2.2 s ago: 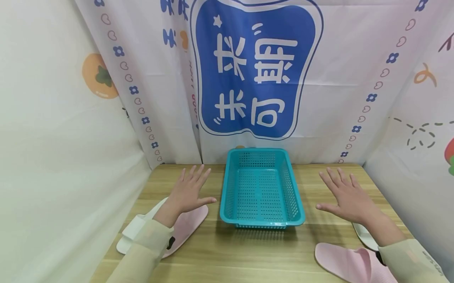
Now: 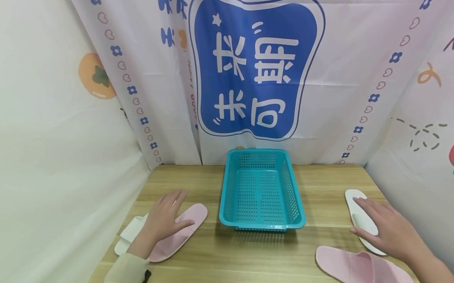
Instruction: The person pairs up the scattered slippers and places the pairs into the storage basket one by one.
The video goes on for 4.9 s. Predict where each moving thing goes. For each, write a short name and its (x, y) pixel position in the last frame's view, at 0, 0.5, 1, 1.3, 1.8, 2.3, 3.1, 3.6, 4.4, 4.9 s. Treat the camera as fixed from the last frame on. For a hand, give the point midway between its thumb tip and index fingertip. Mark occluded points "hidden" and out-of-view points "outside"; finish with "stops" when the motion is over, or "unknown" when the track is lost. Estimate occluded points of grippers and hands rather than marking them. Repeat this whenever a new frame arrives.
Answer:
pink slipper: (363, 269) (363, 269) (363, 269) (363, 269) (363, 269) (363, 269) (361, 267) (361, 267) (361, 264) (363, 259)
left hand: (185, 205) (177, 216) (174, 222) (173, 224) (174, 229) (173, 230) (170, 231) stops
right hand: (346, 215) (352, 226) (353, 239) (354, 247) (357, 261) (353, 264) (355, 267) (356, 266) (356, 263) (359, 261)

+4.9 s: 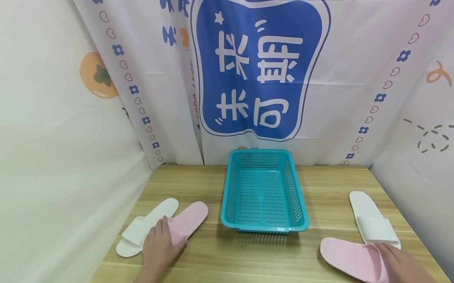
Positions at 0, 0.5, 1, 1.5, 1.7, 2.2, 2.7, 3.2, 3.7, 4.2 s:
pink slipper: (177, 229) (176, 225) (175, 219) (175, 215) (175, 213) (177, 206) (182, 199) (189, 193) (195, 191) (203, 189)
pink slipper: (368, 263) (371, 251) (371, 239) (371, 231) (370, 228) (369, 221) (367, 214) (362, 207) (355, 203) (348, 200)
left hand: (169, 229) (167, 224) (166, 219) (166, 214) (166, 213) (166, 207) (174, 201) (181, 192) (188, 191) (194, 190)
right hand: (364, 265) (365, 252) (365, 240) (365, 232) (364, 229) (364, 222) (363, 215) (358, 208) (351, 204) (345, 201)

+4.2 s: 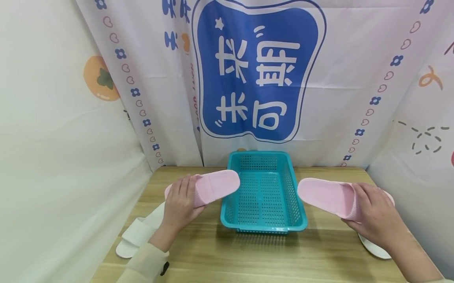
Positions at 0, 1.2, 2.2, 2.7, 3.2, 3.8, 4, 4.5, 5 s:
pink slipper: (203, 189) (221, 189) (232, 189) (236, 189) (239, 190) (242, 191) (244, 191) stops
pink slipper: (345, 199) (326, 193) (315, 193) (308, 192) (302, 193) (297, 193) (295, 193) (293, 194) (290, 194)
left hand: (195, 190) (213, 190) (225, 191) (229, 191) (233, 192) (236, 192) (237, 192) (240, 194) (242, 194)
right hand: (342, 200) (324, 194) (311, 194) (303, 194) (301, 196) (295, 196) (294, 197) (292, 197) (288, 197)

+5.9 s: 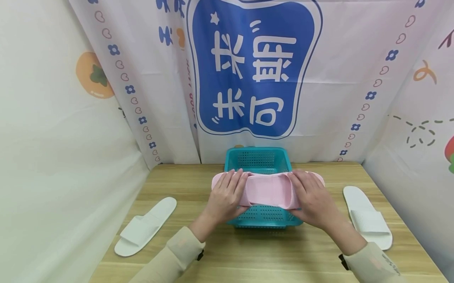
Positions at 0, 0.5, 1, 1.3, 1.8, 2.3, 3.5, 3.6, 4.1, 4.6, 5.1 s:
pink slipper: (247, 189) (249, 189) (250, 189) (251, 189) (254, 189) (255, 190) (256, 190) stops
pink slipper: (283, 189) (281, 190) (279, 190) (278, 190) (276, 190) (274, 191) (271, 191) stops
left hand: (243, 190) (245, 190) (247, 190) (248, 189) (250, 190) (251, 190) (253, 191) stops

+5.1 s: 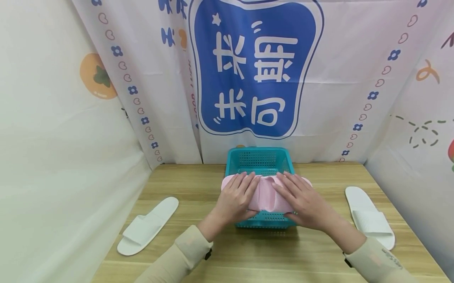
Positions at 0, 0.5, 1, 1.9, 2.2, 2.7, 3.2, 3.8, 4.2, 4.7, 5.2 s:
pink slipper: (259, 193) (260, 195) (260, 196) (261, 192) (263, 188) (265, 182) (264, 178) (263, 174) (262, 173) stops
pink slipper: (274, 194) (275, 196) (276, 197) (276, 196) (277, 194) (279, 188) (277, 186) (274, 183) (273, 181) (271, 180) (271, 178)
left hand: (254, 194) (254, 196) (255, 197) (252, 197) (248, 196) (236, 195) (228, 198) (223, 201) stops
right hand: (272, 201) (274, 205) (274, 205) (274, 202) (276, 199) (277, 194) (278, 191) (273, 185) (271, 183) (267, 180) (264, 177)

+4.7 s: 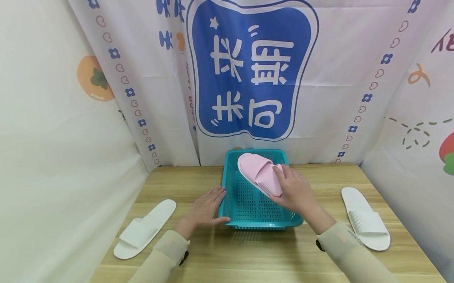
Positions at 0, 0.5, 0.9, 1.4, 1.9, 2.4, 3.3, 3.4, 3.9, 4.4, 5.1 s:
pink slipper: (259, 173) (260, 171) (260, 171) (262, 172) (263, 174) (265, 177) (266, 181) (266, 181) (267, 183) stops
pink slipper: (268, 181) (268, 179) (266, 179) (268, 179) (269, 181) (270, 183) (270, 187) stops

